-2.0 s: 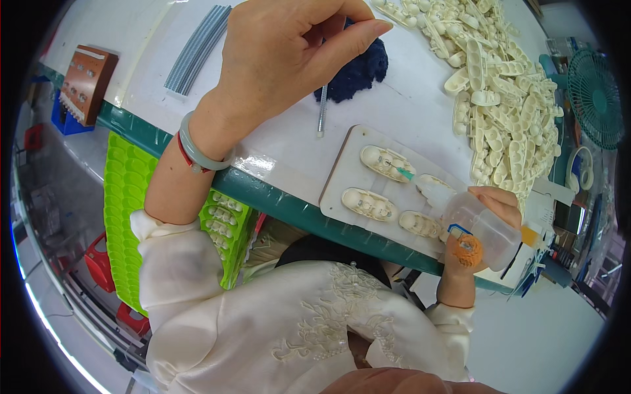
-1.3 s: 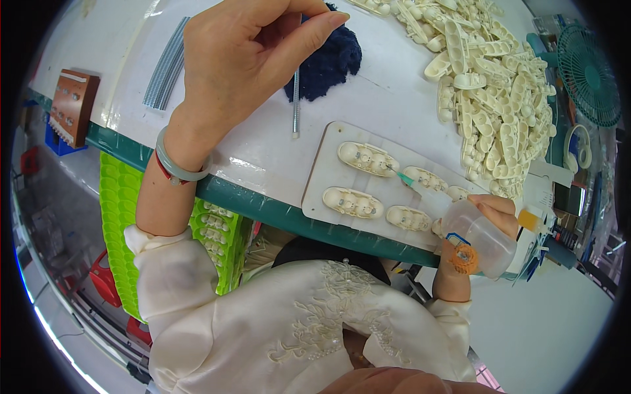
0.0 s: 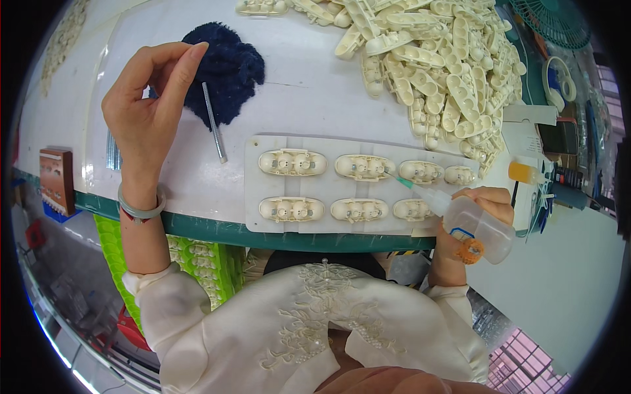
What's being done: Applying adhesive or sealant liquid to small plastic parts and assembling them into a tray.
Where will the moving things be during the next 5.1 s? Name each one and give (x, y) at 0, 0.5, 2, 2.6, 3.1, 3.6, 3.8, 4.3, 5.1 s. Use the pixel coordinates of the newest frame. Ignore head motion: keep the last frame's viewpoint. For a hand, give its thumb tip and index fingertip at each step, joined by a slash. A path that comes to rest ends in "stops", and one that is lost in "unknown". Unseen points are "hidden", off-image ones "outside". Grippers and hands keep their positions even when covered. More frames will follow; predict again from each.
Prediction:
clear glue bottle with green needle tip: (476, 228) (497, 229) (510, 233) (512, 233) (477, 249) (396, 269) (401, 268) (427, 269) (463, 261)
left hand: (198, 54)/(191, 50) (195, 52)/(189, 51) (180, 51)/(178, 50) (175, 51)/(175, 49) (190, 40)/(184, 36) (165, 38)/(158, 43) (180, 29)/(168, 37) (179, 29)/(170, 38) (172, 42)/(169, 34)
right hand: (461, 242)/(473, 202) (492, 223)/(495, 203) (508, 237)/(511, 213) (512, 240)/(509, 216) (476, 281)/(479, 229) (381, 270)/(400, 242) (379, 271)/(406, 243) (414, 289)/(432, 247) (434, 235)/(465, 243)

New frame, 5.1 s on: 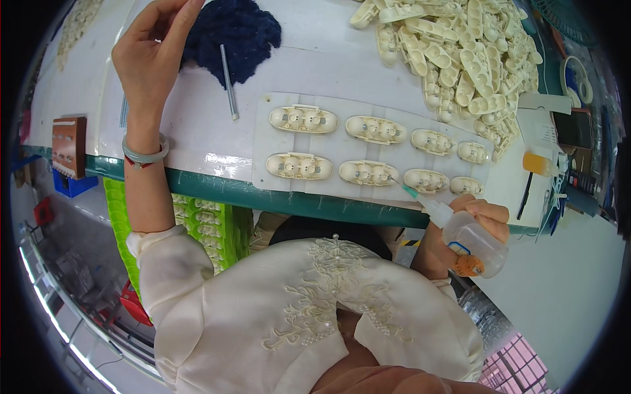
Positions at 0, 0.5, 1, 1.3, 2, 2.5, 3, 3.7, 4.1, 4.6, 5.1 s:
clear glue bottle with green needle tip: (473, 241) (513, 239) (521, 243) (512, 238) (543, 239) (549, 241) (553, 242) (550, 246) (561, 193) (559, 188) (559, 188)
silver rod of stacked small magnets: (229, 83) (229, 83) (229, 83) (229, 83) (229, 83) (229, 83) (229, 83) (229, 83) (229, 83) (229, 67) (385, 240)
left hand: (191, 9)/(189, 3) (191, 6)/(187, 3) (185, 9)/(183, 6) (187, 9)/(184, 7) (184, 10)/(183, 8) (182, 12)/(180, 10) (184, 12)/(182, 8) (173, 11)/(172, 7) (194, 86)/(183, 67) (226, 82)/(205, 52) (374, 247)/(378, 236)
right hand: (444, 211)/(475, 223) (483, 258)/(496, 219) (480, 250)/(496, 221) (477, 249)/(491, 219) (510, 250)/(508, 222) (516, 256)/(514, 226) (519, 261)/(518, 226) (529, 252)/(535, 223) (552, 185)/(560, 184) (549, 191)/(561, 189) (437, 247)/(438, 229)

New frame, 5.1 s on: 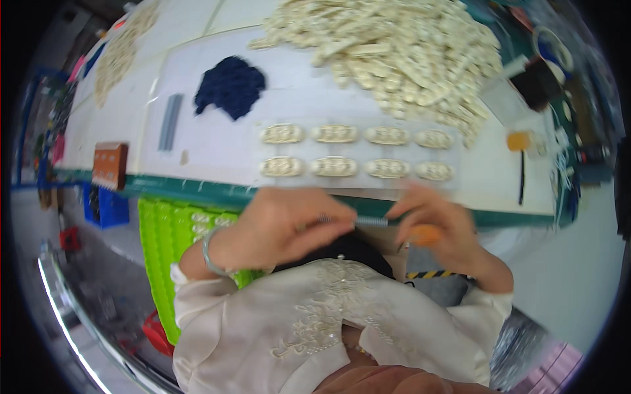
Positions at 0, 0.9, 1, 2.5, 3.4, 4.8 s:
silver rod of stacked small magnets: (353, 219) (408, 137) (413, 124) (436, 84) (429, 109) (433, 117)
left hand: (336, 218)/(340, 210) (422, 163)/(423, 163) (426, 152)/(427, 152) (434, 96)/(436, 86) (434, 122)/(431, 115) (430, 137)/(433, 131)
right hand: (413, 230)/(408, 211) (464, 169)/(460, 152) (464, 160)/(460, 144) (447, 141)/(445, 145) (458, 138)/(448, 138) (443, 132)/(435, 136)

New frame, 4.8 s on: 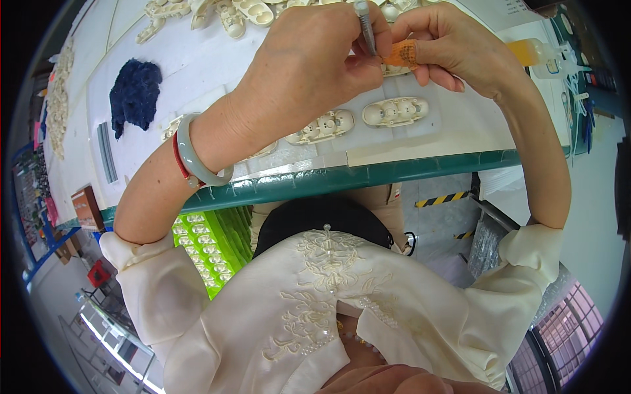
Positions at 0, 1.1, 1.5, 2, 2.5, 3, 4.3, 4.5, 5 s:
silver rod of stacked small magnets: (367, 32) (315, 5) (286, 34) (295, 39) (246, 37) (283, 44) (218, 66) (225, 68) (205, 69)
left hand: (372, 62)/(374, 51) (331, 17)/(326, 4) (315, 70)/(308, 57) (302, 71)/(302, 63) (273, 62)/(269, 50) (289, 77)/(289, 68) (243, 94)/(237, 90) (240, 95)/(238, 90) (220, 92)/(220, 85)
right hand: (395, 48)/(386, 56) (384, 49)/(384, 56) (399, 51)/(385, 51) (354, 55)/(335, 48) (337, 61)/(335, 66) (338, 61)/(329, 62) (319, 70)/(322, 69) (321, 66)/(321, 65) (260, 87)/(266, 92)

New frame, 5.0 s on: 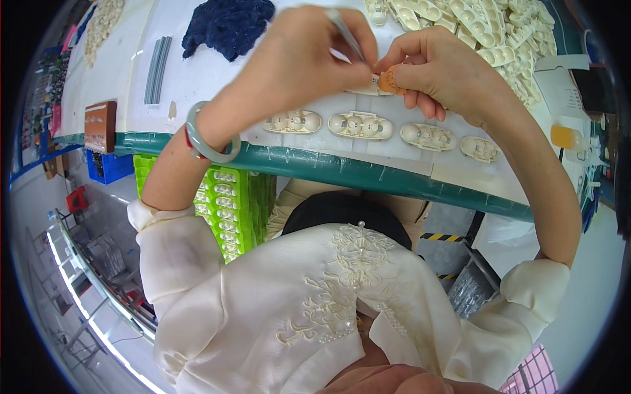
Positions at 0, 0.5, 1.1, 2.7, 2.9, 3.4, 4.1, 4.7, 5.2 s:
silver rod of stacked small magnets: (347, 35) (336, 42) (339, 52) (286, 57) (289, 58) (253, 54) (184, 51) (356, 97) (477, 119)
left hand: (351, 64)/(355, 58) (346, 74)/(344, 65) (338, 69)/(343, 61) (293, 78)/(295, 70) (292, 74)/(294, 66) (275, 71)/(271, 66) (217, 50)/(213, 44) (380, 110)/(378, 83) (479, 148)/(481, 131)
right hand: (394, 80)/(390, 86) (393, 78)/(389, 82) (374, 72)/(373, 80) (326, 67)/(322, 72) (323, 69)/(321, 74) (320, 70)/(325, 73) (293, 60)/(291, 66) (495, 119)/(489, 95) (480, 165)/(483, 141)

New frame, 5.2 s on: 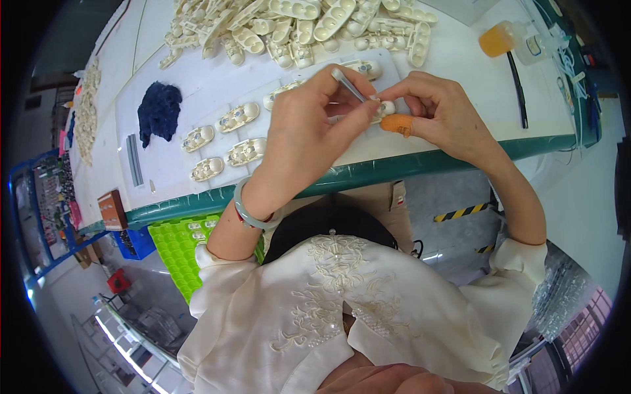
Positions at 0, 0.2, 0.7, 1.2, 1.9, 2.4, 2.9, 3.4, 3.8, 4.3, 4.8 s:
silver rod of stacked small magnets: (350, 87) (342, 81) (351, 93) (299, 77) (335, 102) (251, 110) (291, 118) (288, 121) (256, 113) (271, 120) (279, 119)
left hand: (369, 112)/(363, 95) (366, 106)/(359, 89) (370, 108)/(362, 93) (333, 98)/(324, 78) (352, 115)/(344, 99) (279, 117)/(272, 101) (306, 129)/(298, 119) (306, 131)/(298, 117) (281, 120)/(273, 108) (289, 133)/(282, 124) (292, 134)/(284, 123)
right hand: (398, 126)/(387, 101) (395, 126)/(386, 103) (386, 107)/(373, 105) (385, 107)/(381, 108) (378, 103)/(367, 106) (371, 106)/(371, 110) (369, 104)/(364, 100) (339, 101)/(334, 95) (323, 122)/(325, 126) (325, 120)/(326, 121) (315, 126)/(315, 124)

